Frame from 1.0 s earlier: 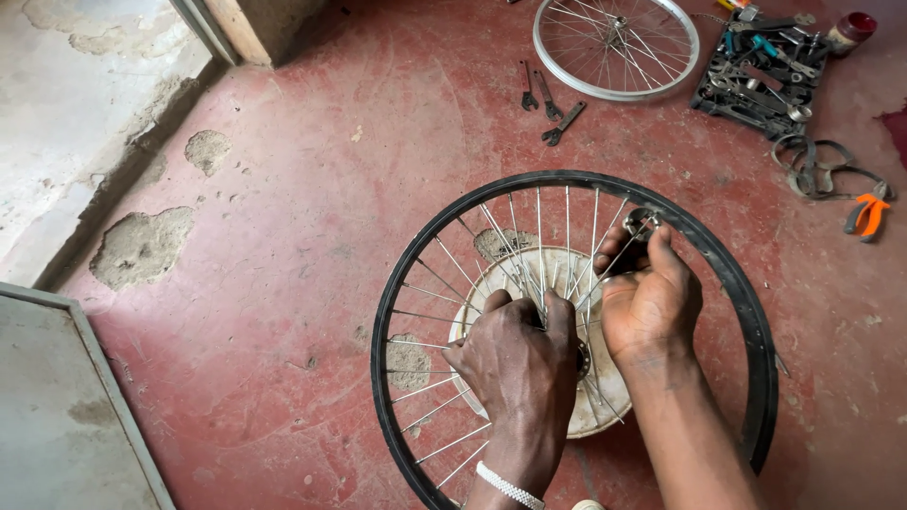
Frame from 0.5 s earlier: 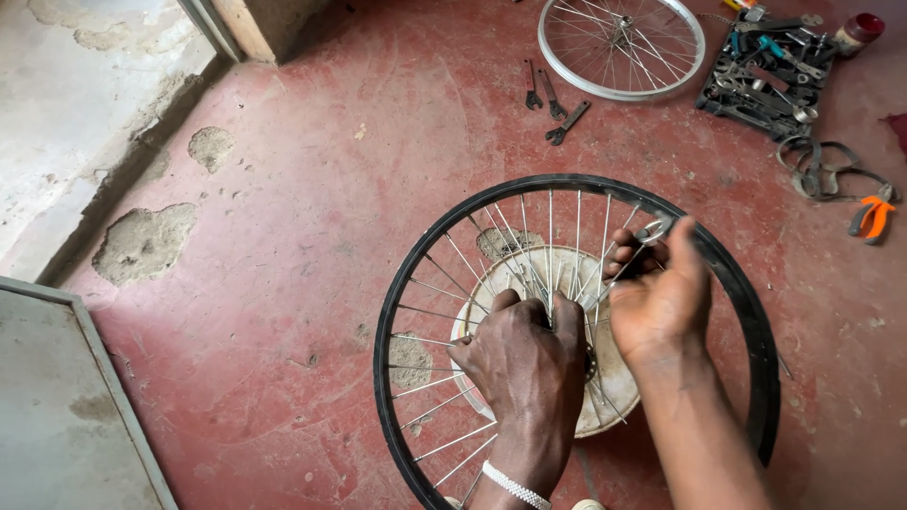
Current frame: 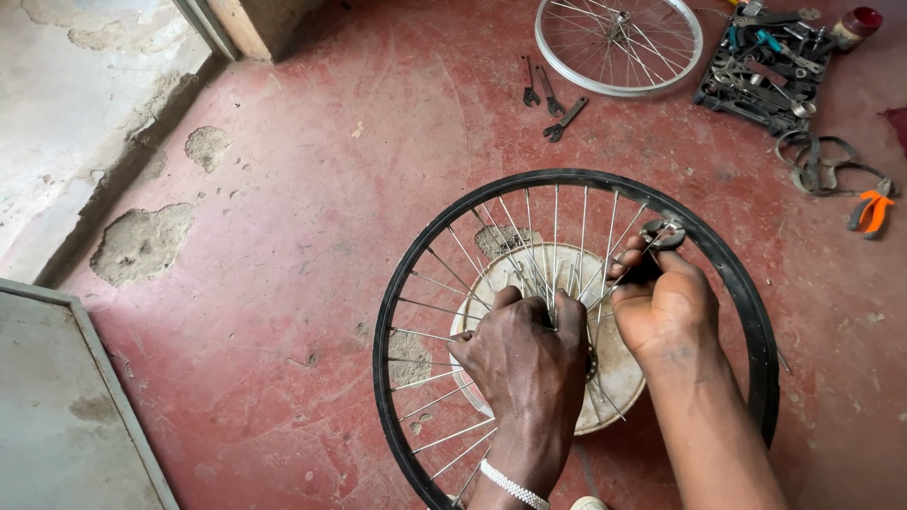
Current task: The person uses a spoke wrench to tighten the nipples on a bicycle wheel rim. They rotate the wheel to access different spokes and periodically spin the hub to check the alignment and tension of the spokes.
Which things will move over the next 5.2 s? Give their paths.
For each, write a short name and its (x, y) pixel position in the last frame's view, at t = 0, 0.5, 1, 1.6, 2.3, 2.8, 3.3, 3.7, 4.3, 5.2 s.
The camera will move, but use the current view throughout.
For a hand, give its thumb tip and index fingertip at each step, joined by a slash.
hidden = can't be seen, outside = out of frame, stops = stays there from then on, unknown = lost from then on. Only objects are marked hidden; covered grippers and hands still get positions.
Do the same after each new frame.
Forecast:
black-rimmed bicycle wheel: (574, 354) (573, 358) (570, 358) (562, 364) (561, 361) (564, 359) (561, 354) (545, 352) (547, 355) (570, 342)
round metal spoke wrench: (662, 234) (664, 237) (660, 235) (653, 240) (647, 239) (657, 247) (648, 228) (641, 237) (646, 240) (628, 259)
left hand: (565, 294)/(555, 345) (566, 297)/(557, 348) (562, 296)/(551, 341) (558, 298)/(548, 345) (559, 295)/(550, 341) (564, 300)/(550, 345) (558, 292)/(547, 343) (556, 293)/(545, 328) (553, 293)/(545, 332) (551, 282)/(544, 338)
right hand: (657, 249)/(655, 232) (681, 238)/(665, 238) (657, 244)/(650, 233) (667, 245)/(656, 237) (667, 241)/(663, 241) (684, 261)/(662, 245) (671, 216)/(647, 220) (662, 239)/(660, 247) (668, 244)/(641, 226) (657, 247)/(637, 254)

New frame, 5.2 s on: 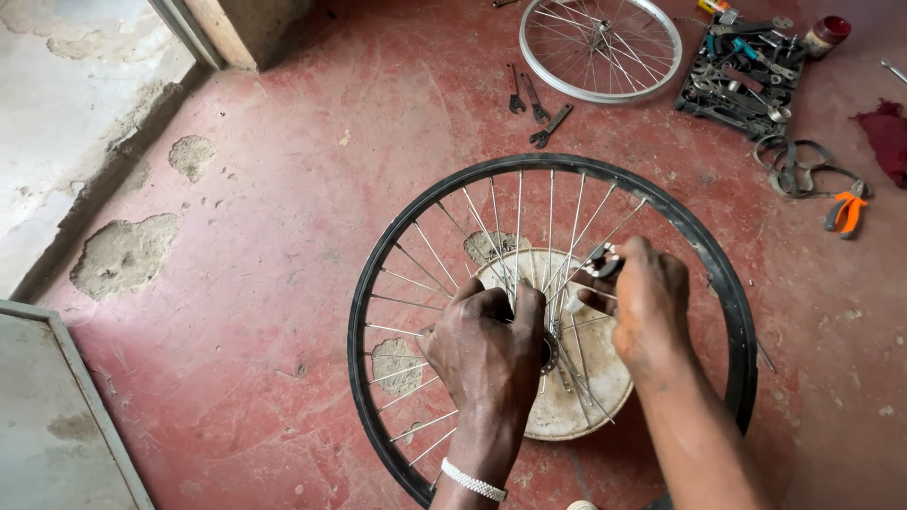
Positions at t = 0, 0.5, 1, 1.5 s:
black-rimmed bicycle wheel: (546, 343) (565, 328) (589, 265) (562, 276)
round metal spoke wrench: (602, 261) (797, 184) (829, 220) hidden
left hand: (526, 285)/(521, 340) (515, 267)/(509, 313) (506, 225)/(498, 235) (526, 236)/(556, 189)
right hand: (630, 249)/(611, 256) (812, 150)/(792, 184) (709, 228)/(698, 205) (702, 200)/(648, 246)

